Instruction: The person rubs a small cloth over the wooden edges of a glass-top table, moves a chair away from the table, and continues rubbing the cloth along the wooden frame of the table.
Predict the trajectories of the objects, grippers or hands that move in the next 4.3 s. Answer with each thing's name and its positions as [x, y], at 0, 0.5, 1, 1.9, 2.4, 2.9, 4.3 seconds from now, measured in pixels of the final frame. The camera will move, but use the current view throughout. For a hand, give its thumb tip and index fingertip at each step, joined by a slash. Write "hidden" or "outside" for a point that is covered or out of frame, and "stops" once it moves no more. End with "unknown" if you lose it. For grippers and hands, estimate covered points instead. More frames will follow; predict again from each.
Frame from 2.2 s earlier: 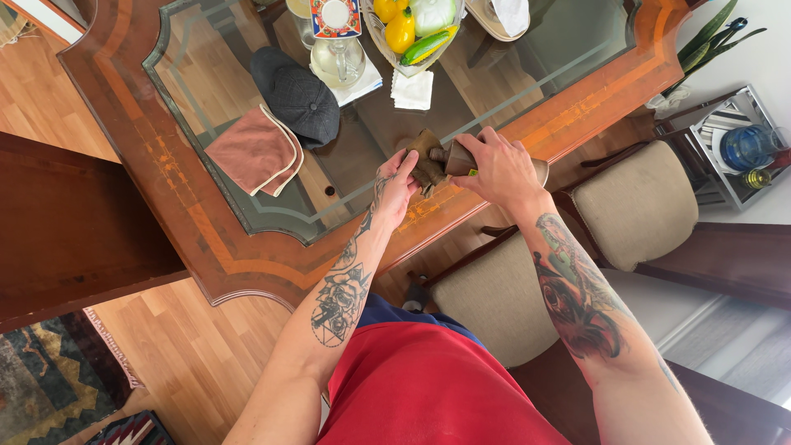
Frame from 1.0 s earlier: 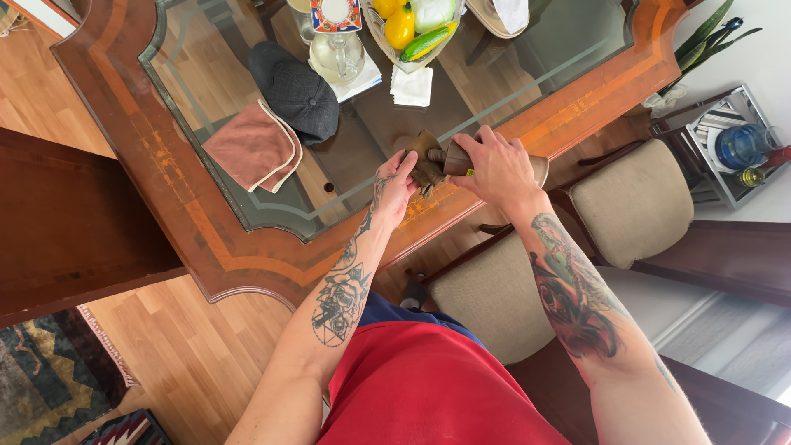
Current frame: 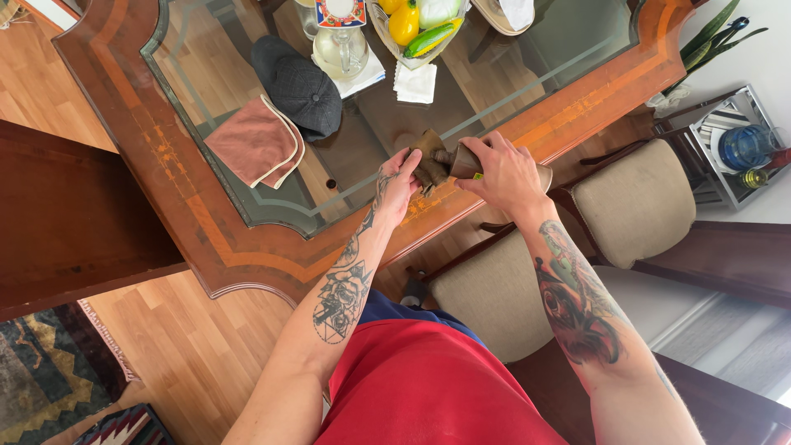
small olive-brown cloth: [429, 161] [423, 152] [363, 161] [231, 222] [295, 180] [433, 180] [642, 135]
brown polish bottle: [489, 166] [476, 171] [415, 167] [283, 150] [279, 169] [279, 169] hidden
left hand: [417, 151]/[425, 147] [407, 145]/[417, 142] [338, 158]/[349, 153] [203, 222]/[214, 214] [268, 174]/[279, 163] [411, 173]/[416, 164] [519, 122]/[518, 125]
right hand: [456, 186]/[464, 142] [457, 194]/[467, 150] [403, 188]/[410, 146] [274, 168]/[278, 132] [329, 164]/[322, 156] [458, 188]/[443, 174] [652, 148]/[642, 137]

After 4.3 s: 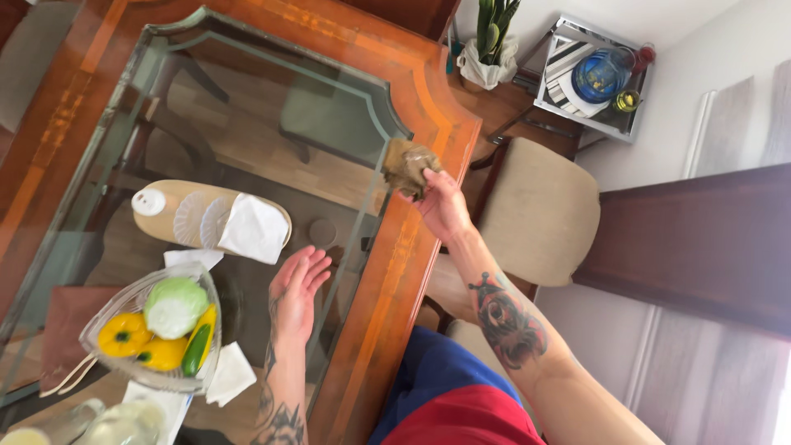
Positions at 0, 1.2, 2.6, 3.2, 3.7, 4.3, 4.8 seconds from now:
small olive-brown cloth: [409, 167] [446, 69] outside [341, 3] outside [334, 19] [380, 23]
left hand: [302, 261]/[312, 250] [447, 72]/[445, 68] [367, 26]/[365, 13] [356, 31]/[358, 8] [359, 25]/outside [356, 40]/[357, 19] [381, 32]/[388, 20]
right hand: [427, 172]/[413, 165] [459, 57]/[447, 63] [418, 20]/[410, 8] [423, 21]/[410, 6] [424, 21]/[412, 5] stops

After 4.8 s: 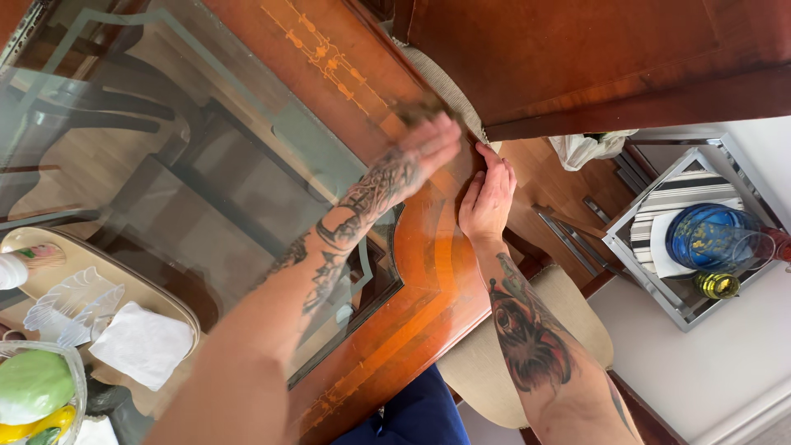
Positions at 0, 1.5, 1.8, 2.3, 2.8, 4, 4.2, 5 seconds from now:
small olive-brown cloth: [426, 116] [375, 120] [331, 101] [341, 108] [423, 179] [433, 95] [493, 172] [417, 174]
left hand: [421, 131]/[440, 116] [390, 164]/[408, 144] [373, 147]/[382, 128] [390, 151]/[399, 141] [415, 198]/[428, 183] [451, 133]/[463, 124] [488, 187]/[506, 178] [420, 214]/[425, 182]
right hand: [482, 176]/[480, 147] [482, 179]/[475, 149] [484, 180]/[476, 151] [483, 180]/[477, 149] [483, 176]/[484, 149] [482, 222]/[513, 191] [482, 222]/[514, 194] [467, 224]/[484, 193]

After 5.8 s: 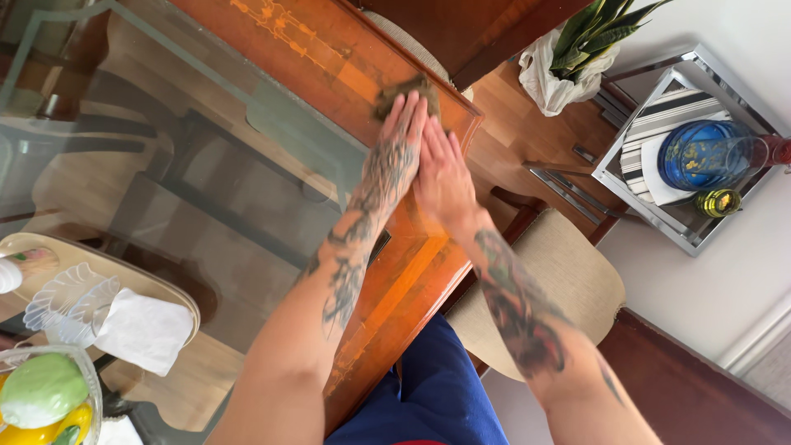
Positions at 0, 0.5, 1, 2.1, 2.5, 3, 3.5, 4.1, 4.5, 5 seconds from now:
small olive-brown cloth: [405, 98] [407, 144] [432, 106] [465, 97] [447, 170] [449, 136] [450, 115] [364, 118] [313, 70] [307, 19]
left hand: [415, 137]/[419, 103] [411, 181]/[419, 157] [434, 143]/[446, 115] [466, 137]/[479, 112] [449, 206]/[459, 179] [458, 174]/[467, 147] [441, 150]/[456, 127] [303, 149]/[304, 133] stops
right hand: [416, 171]/[415, 123] [416, 217]/[417, 175] [432, 176]/[440, 129] [466, 161]/[481, 115] [462, 226]/[465, 185] [468, 195]/[466, 160] [448, 167]/[451, 152] [380, 143]/[364, 106] [334, 91]/[312, 45] [317, 65]/[298, 22]

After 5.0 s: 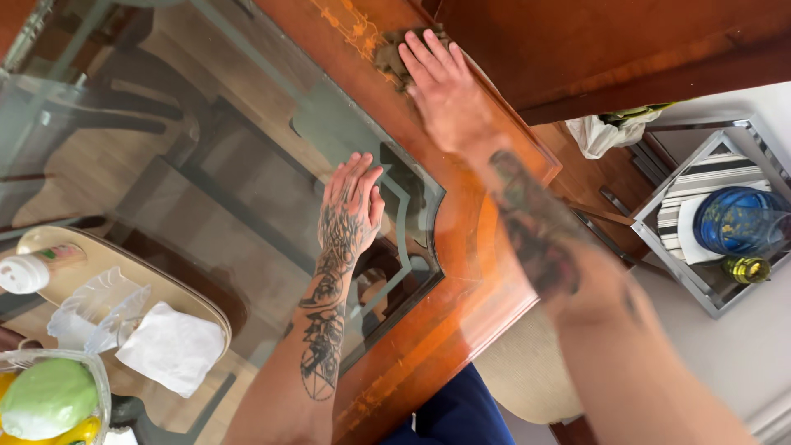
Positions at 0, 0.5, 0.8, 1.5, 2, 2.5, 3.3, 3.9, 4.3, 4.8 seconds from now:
small olive-brown cloth: [405, 57] [420, 113] [469, 98] [453, 176] [475, 126] [473, 152] [488, 145] [476, 157] [519, 115] [496, 142]
right hand: [405, 104]/[396, 58] [410, 159]/[407, 117] [446, 142]/[453, 98] [442, 211]/[452, 166] [444, 166]/[457, 122] [441, 176]/[471, 129] [456, 144]/[488, 100] [447, 187]/[465, 147] [492, 138]/[507, 133] [473, 165]/[492, 134]

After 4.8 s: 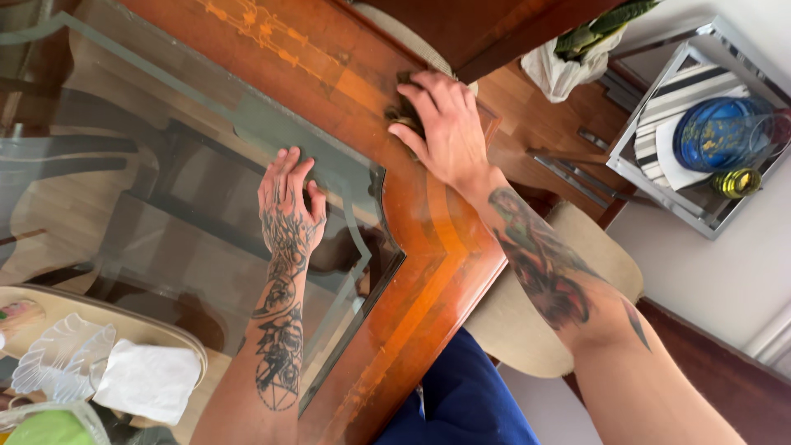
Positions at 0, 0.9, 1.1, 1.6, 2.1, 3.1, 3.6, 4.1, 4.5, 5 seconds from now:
small olive-brown cloth: [412, 105] [420, 101] [400, 155] [425, 216] [429, 233] [487, 211] [498, 164] [489, 187] [514, 149] [512, 224]
left hand: [311, 182]/[309, 161] [309, 185]/[309, 164] [311, 184]/[309, 164] [324, 171]/[323, 149] [325, 184]/[325, 167] [494, 243]/[507, 213] [504, 190]/[518, 169] [500, 208]/[508, 184] [517, 180]/[528, 156] [516, 245]/[533, 232]
right hand: [395, 134]/[405, 97] [406, 151]/[406, 106] [407, 187]/[395, 157] [413, 243]/[415, 204] [416, 251]/[421, 213] [549, 233]/[551, 208] [551, 233]/[557, 209] [551, 234]/[556, 210] [552, 234]/[558, 210] [569, 275]/[568, 250]

